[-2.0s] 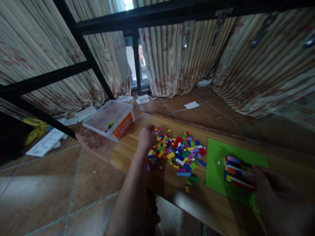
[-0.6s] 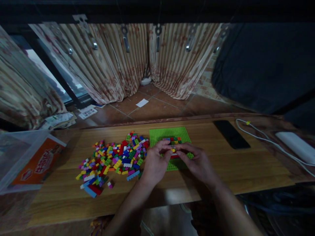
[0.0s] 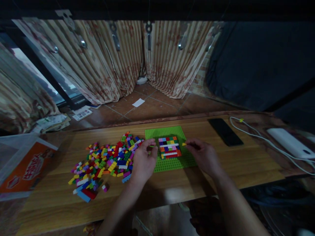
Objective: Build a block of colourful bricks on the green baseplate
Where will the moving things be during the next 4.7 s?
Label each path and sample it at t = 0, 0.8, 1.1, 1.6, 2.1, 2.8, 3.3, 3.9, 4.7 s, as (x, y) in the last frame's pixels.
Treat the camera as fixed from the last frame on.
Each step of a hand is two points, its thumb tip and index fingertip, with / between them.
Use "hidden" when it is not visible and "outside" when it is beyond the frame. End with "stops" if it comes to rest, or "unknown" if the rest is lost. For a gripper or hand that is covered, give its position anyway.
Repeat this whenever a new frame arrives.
small yellow brick: (184, 144) (178, 147) (178, 147) (178, 148) (179, 148) hidden hidden hidden hidden
small pink brick: hidden hidden hidden hidden hidden hidden hidden (131, 159) (182, 146)
left hand: (156, 147)/(157, 142) (159, 150)/(161, 144) (160, 150)/(161, 145) (160, 151)/(161, 145) (160, 151)/(162, 145) (163, 150)/(165, 152) (119, 151)/(124, 151) (118, 162)/(124, 165) (139, 160)/(145, 161)
right hand: (186, 145)/(184, 145) (181, 147)/(178, 147) (181, 147)/(178, 147) (181, 149)/(178, 149) (181, 149)/(178, 149) (163, 151)/(161, 152) (146, 163)/(143, 164) (135, 158)/(135, 159) (183, 145)/(185, 145)

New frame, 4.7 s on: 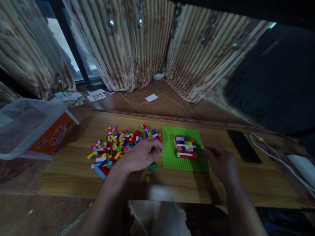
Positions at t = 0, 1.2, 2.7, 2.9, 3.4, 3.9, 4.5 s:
small pink brick: (203, 148) (194, 147) (192, 148) stops
left hand: (160, 152)/(164, 153) (174, 160)/(179, 154) (174, 164)/(178, 158) (173, 160)/(179, 157) (127, 123)/(127, 120) (121, 124)/(122, 122) (113, 123)/(114, 121)
right hand: (203, 148)/(203, 149) (196, 147)/(196, 148) (207, 140)/(203, 145) (208, 138)/(204, 143) (157, 152)/(152, 151) (145, 156)/(142, 158) (138, 153)/(137, 153)

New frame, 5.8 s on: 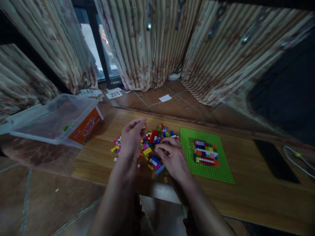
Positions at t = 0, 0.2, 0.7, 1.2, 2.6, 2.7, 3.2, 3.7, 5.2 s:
small white brick: (155, 151) (162, 151) (232, 152) (221, 153) (217, 153) stops
left hand: (148, 122)/(146, 120) (152, 123)/(150, 121) (175, 131)/(172, 130) (179, 132)/(175, 130) (175, 131)/(172, 129) (175, 131)/(172, 129) (173, 128)/(169, 128) (164, 132)/(167, 128) (165, 138)/(168, 134)
right hand: (157, 149)/(155, 148) (163, 148)/(158, 147) (228, 152)/(227, 151) (221, 154)/(216, 154) (217, 151)/(215, 154) (217, 151)/(214, 154) (242, 146)/(235, 152) (232, 148)/(224, 151) (172, 159)/(168, 156)

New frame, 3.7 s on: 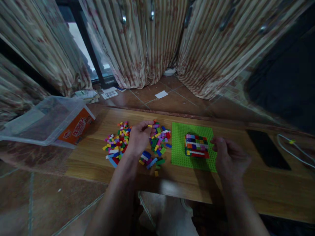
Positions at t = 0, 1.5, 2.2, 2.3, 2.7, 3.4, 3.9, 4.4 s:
small yellow brick: (150, 127) (153, 130) (158, 133) (160, 134) (172, 145) (212, 150) (208, 147) (207, 148)
left hand: (153, 128)/(156, 124) (154, 134)/(158, 130) (160, 136)/(163, 132) (161, 137)/(164, 132) (176, 143)/(174, 148) (183, 144)/(182, 144) (187, 148)/(186, 147) (185, 148)/(186, 146)
right hand: (218, 139)/(212, 143) (162, 154)/(158, 152) (168, 144)/(164, 142) (169, 144)/(165, 140) (174, 146)/(169, 144) (215, 151)/(211, 151) (209, 149)/(208, 149) (212, 144)/(209, 147)

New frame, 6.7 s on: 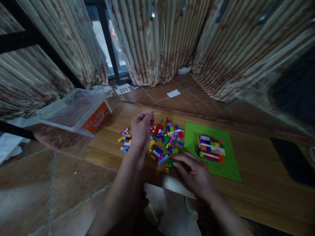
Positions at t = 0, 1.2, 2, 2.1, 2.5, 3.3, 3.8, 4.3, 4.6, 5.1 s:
small yellow brick: hidden (168, 146) (166, 149) (166, 149) (171, 144) (224, 153) (223, 153) (223, 153) stops
left hand: (154, 113)/(154, 113) (144, 112)/(144, 111) (144, 114)/(144, 111) (145, 114)/(145, 111) (153, 116)/(153, 112) (205, 151)/(202, 145) (205, 155)/(204, 149) (206, 155)/(205, 151) (205, 156)/(204, 153) (204, 155)/(202, 155)
right hand: (177, 164)/(173, 161) (171, 149)/(168, 144) (166, 149)/(166, 150) (167, 149)/(166, 150) (174, 146)/(173, 148) (229, 155)/(224, 156) (227, 155)/(223, 156) (227, 154)/(222, 155) (225, 152)/(224, 153) (225, 151)/(225, 149)

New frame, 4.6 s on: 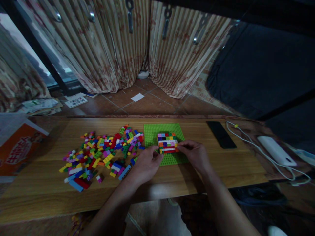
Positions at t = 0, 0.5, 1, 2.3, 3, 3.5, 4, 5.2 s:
left hand: (162, 155)/(162, 152) (161, 155)/(162, 154) (161, 154)/(161, 153) (162, 157)/(161, 153) (163, 158)/(162, 153) (161, 158)/(161, 153) (162, 159)/(161, 154) (144, 151)/(143, 149)
right hand: (176, 146)/(178, 147) (176, 145)/(177, 143) (182, 140)/(181, 143) (173, 145)/(178, 145) stops

